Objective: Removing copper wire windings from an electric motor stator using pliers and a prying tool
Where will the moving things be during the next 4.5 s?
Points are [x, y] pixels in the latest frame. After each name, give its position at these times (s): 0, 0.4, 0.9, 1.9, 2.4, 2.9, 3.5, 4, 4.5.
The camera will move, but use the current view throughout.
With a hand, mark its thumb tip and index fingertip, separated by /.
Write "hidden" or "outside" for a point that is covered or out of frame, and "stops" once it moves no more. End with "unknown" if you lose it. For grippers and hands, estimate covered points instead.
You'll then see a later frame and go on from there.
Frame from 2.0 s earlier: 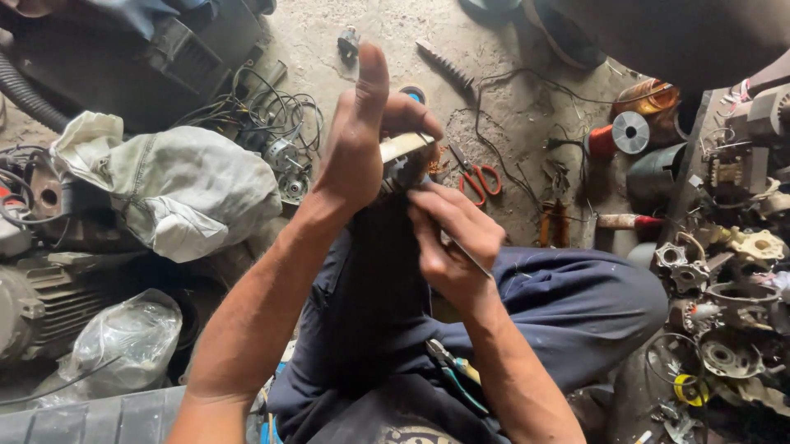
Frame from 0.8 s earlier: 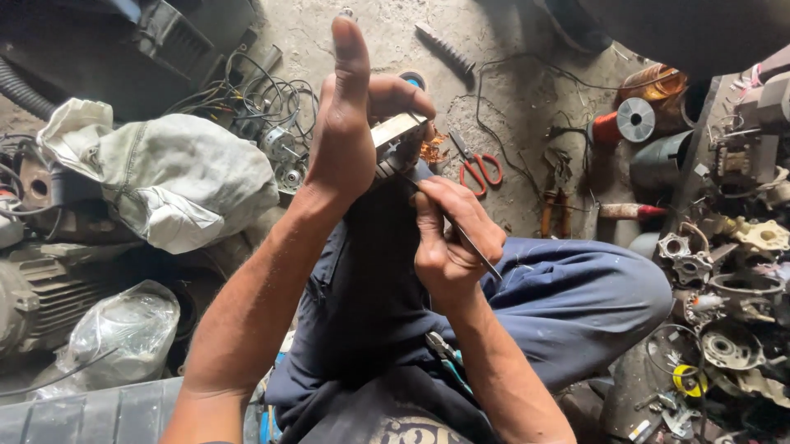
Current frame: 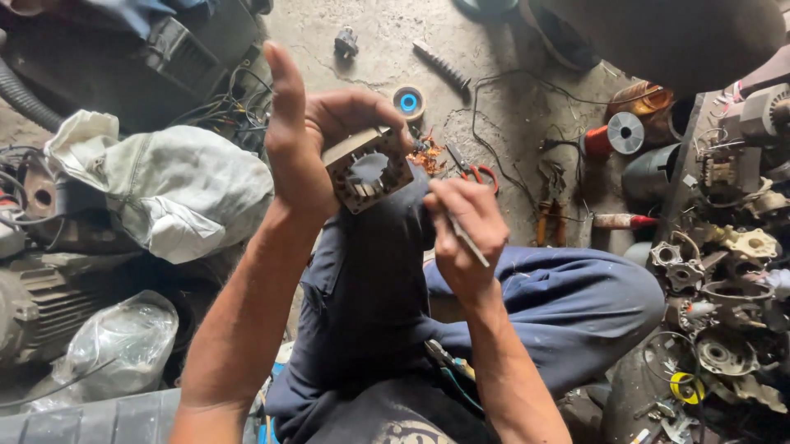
square metal motor stator: [368, 170] [381, 191] [409, 189] [365, 181] [355, 187] [354, 191] [362, 169] [370, 158] [388, 158]
flat metal prying blade: [460, 232] [512, 213] [461, 181] [445, 230] [446, 246] [444, 238] [460, 239] [445, 239] [442, 250]
left hand: [261, 67]/[403, 122] [286, 70]/[424, 145] [346, 150]/[416, 146] [323, 184]/[402, 171] [291, 208]/[399, 177] [300, 212]/[401, 179] [298, 169]/[414, 158] [317, 137]/[417, 147] [348, 120]/[429, 147]
right hand: [432, 201]/[432, 184] [496, 203]/[477, 193] [433, 198]/[411, 194] [406, 212]/[403, 197] [408, 212]/[402, 195] [412, 217]/[408, 199] [430, 226]/[432, 209] [404, 204]/[399, 195] [408, 207]/[401, 200]

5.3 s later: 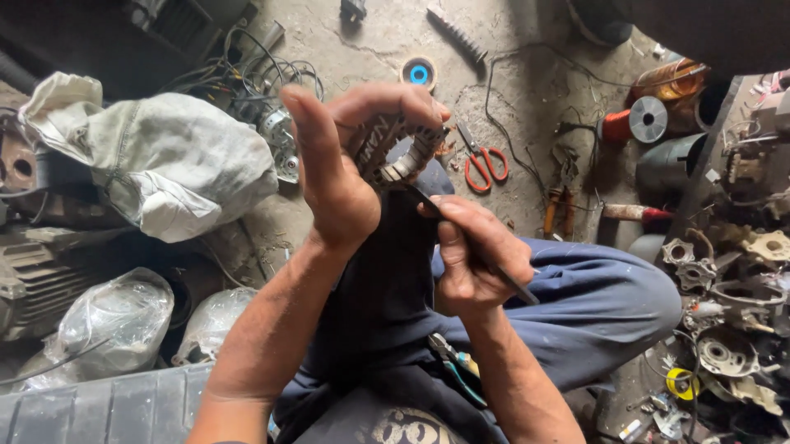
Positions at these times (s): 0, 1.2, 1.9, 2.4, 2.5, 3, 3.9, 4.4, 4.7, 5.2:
square metal motor stator: [395, 149] [391, 151] [403, 172] [393, 151] [395, 152] [394, 151] [401, 155] [399, 155] [400, 155] [407, 158]
flat metal prying blade: [472, 243] [472, 238] [472, 241] [484, 242] [482, 242] [458, 255] [498, 235] [471, 228] [457, 245] [502, 250]
left hand: [280, 114]/[423, 128] [247, 116]/[388, 127] [324, 161]/[445, 163] [250, 105]/[388, 126] [251, 104]/[386, 122] [253, 130]/[386, 128] [272, 131]/[415, 139] [256, 112]/[405, 126] [270, 142]/[409, 140] [288, 131]/[424, 141]
right hand: [441, 227]/[441, 212] [440, 220]/[443, 206] [430, 199]/[427, 186] [452, 228]/[452, 212] [441, 230]/[443, 213] [433, 223]/[436, 212] [466, 219]/[465, 202] [451, 219]/[452, 203] [432, 212]/[435, 199] [464, 230]/[466, 216]

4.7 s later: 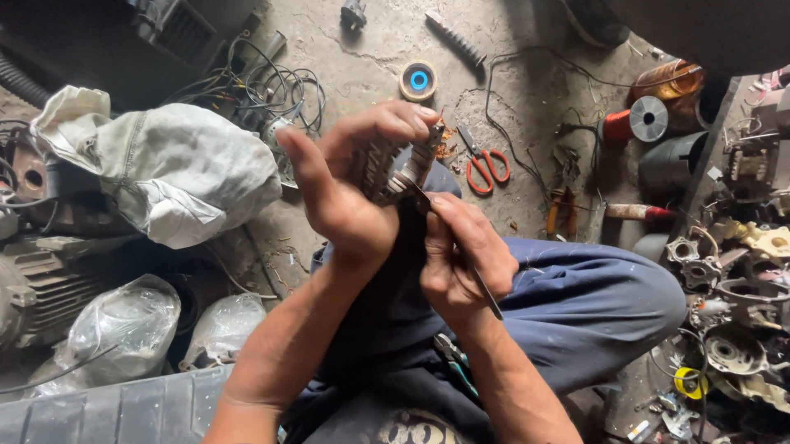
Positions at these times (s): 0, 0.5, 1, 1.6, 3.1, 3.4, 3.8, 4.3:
square metal motor stator: [401, 163] [408, 166] [402, 162] [410, 170] [432, 166] [425, 172] [426, 183] [449, 159]
flat metal prying blade: [459, 250] [504, 255] [471, 243] [540, 264] [514, 236] [476, 228] [479, 237] [489, 242]
left hand: [275, 152]/[410, 147] [292, 141]/[425, 148] [274, 134]/[409, 144] [334, 152]/[455, 167] [390, 164]/[469, 139] [395, 201]/[468, 153] [407, 238]/[471, 158] [416, 152]/[489, 137]
right hand: [434, 217]/[437, 205] [466, 236]/[468, 221] [448, 221]/[451, 210] [495, 232]/[487, 214] [488, 226]/[489, 204] [443, 209]/[444, 190] [446, 211]/[446, 194] [451, 218]/[452, 202]

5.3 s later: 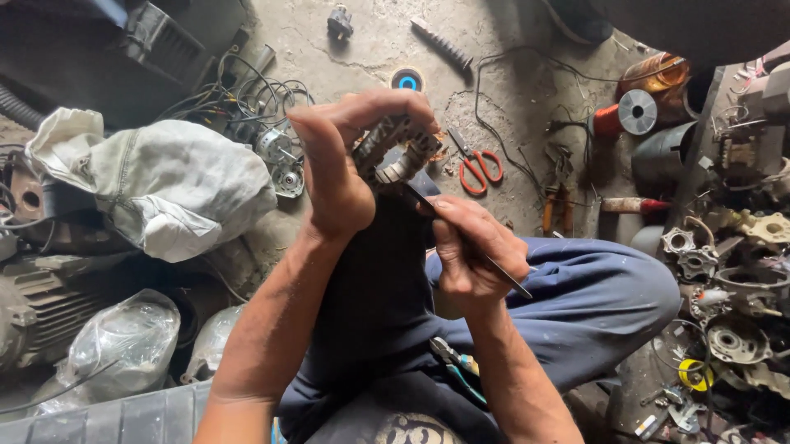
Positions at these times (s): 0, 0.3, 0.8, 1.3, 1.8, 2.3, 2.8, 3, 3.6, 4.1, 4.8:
square metal motor stator: [396, 152] [392, 153] [383, 160] [381, 150] [387, 165] [379, 158] [373, 156] [377, 163] [396, 159] [382, 151] [397, 162]
flat metal prying blade: [468, 241] [457, 243] [444, 242] [440, 228] [460, 215] [460, 232] [459, 226] [448, 212] [437, 249] [465, 240] [449, 240]
left hand: [293, 127]/[430, 125] [271, 130]/[418, 118] [299, 151]/[426, 139] [286, 131]/[413, 123] [316, 154]/[427, 144] [248, 125]/[390, 131] [251, 119]/[390, 127] [261, 135]/[397, 136] [326, 142]/[438, 136] [268, 115]/[399, 109] [319, 162]/[433, 140]
right hand: [436, 223]/[437, 207] [431, 214]/[428, 199] [421, 208]/[416, 192] [415, 193]/[414, 182] [428, 203]/[427, 188] [427, 218]/[428, 205] [424, 202]/[421, 188] [430, 196]/[425, 184] [410, 191]/[401, 177] [431, 221]/[437, 205] [422, 201]/[418, 189]

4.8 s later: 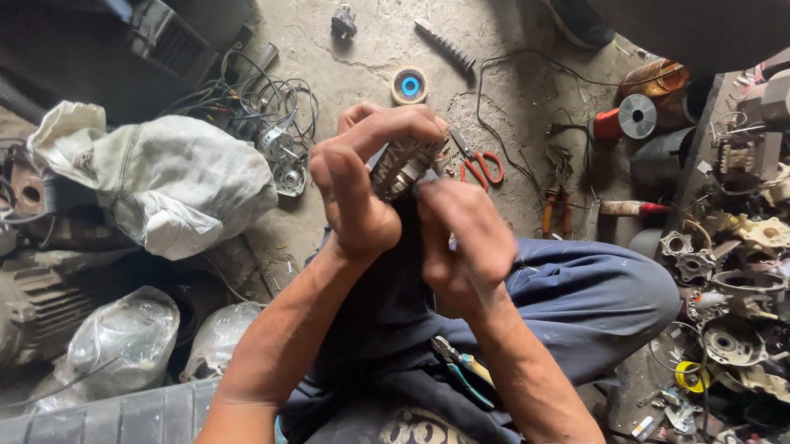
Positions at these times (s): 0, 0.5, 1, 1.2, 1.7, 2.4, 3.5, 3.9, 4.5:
square metal motor stator: [406, 166] [406, 164] [394, 160] [392, 162] [409, 166] [413, 179] [406, 180] [410, 183] [419, 172]
flat metal prying blade: [454, 244] [451, 245] [487, 238] [478, 242] [483, 241] [508, 177] [471, 235] [477, 239] [476, 244]
left hand: [330, 167]/[441, 144] [319, 168]/[435, 141] [265, 131]/[399, 132] [261, 129]/[394, 130] [316, 148]/[433, 149] [328, 98]/[468, 130] [373, 204]/[450, 151] [372, 207]/[451, 152] [379, 134]/[458, 145]
right hand: [427, 205]/[424, 192] [437, 212]/[439, 197] [459, 226]/[460, 212] [440, 225]/[444, 213] [444, 212]/[446, 197] [456, 189]/[439, 177] [426, 213]/[423, 196] [432, 218]/[424, 202] [429, 224]/[430, 208]

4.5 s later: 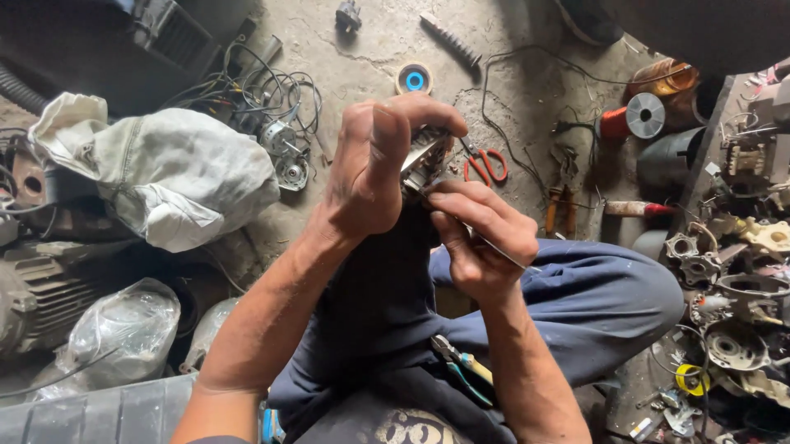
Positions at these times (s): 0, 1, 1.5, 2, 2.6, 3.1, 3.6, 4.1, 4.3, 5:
square metal motor stator: [425, 160] [407, 159] [386, 158] [398, 166] [412, 168] [397, 177] [327, 132] [394, 173] [427, 167] [427, 168]
flat metal prying blade: [480, 237] [485, 241] [475, 234] [454, 233] [462, 243] [519, 223] [521, 241] [535, 232] [496, 245] [482, 249]
left hand: [385, 118]/[465, 134] [349, 108]/[449, 129] [302, 120]/[425, 120] [347, 135]/[443, 131] [360, 136]/[452, 141] [297, 116]/[429, 134] [207, 81]/[386, 91] [331, 77]/[444, 135] [401, 102]/[463, 153] [428, 150]/[459, 160]
right hand: [433, 216]/[435, 199] [440, 226]/[441, 211] [430, 210]/[427, 196] [424, 202]/[421, 189] [409, 197]/[412, 186] [492, 207]/[493, 195] [480, 219]/[489, 201] [486, 208]/[487, 191] [447, 227]/[450, 208] [425, 218]/[427, 202]

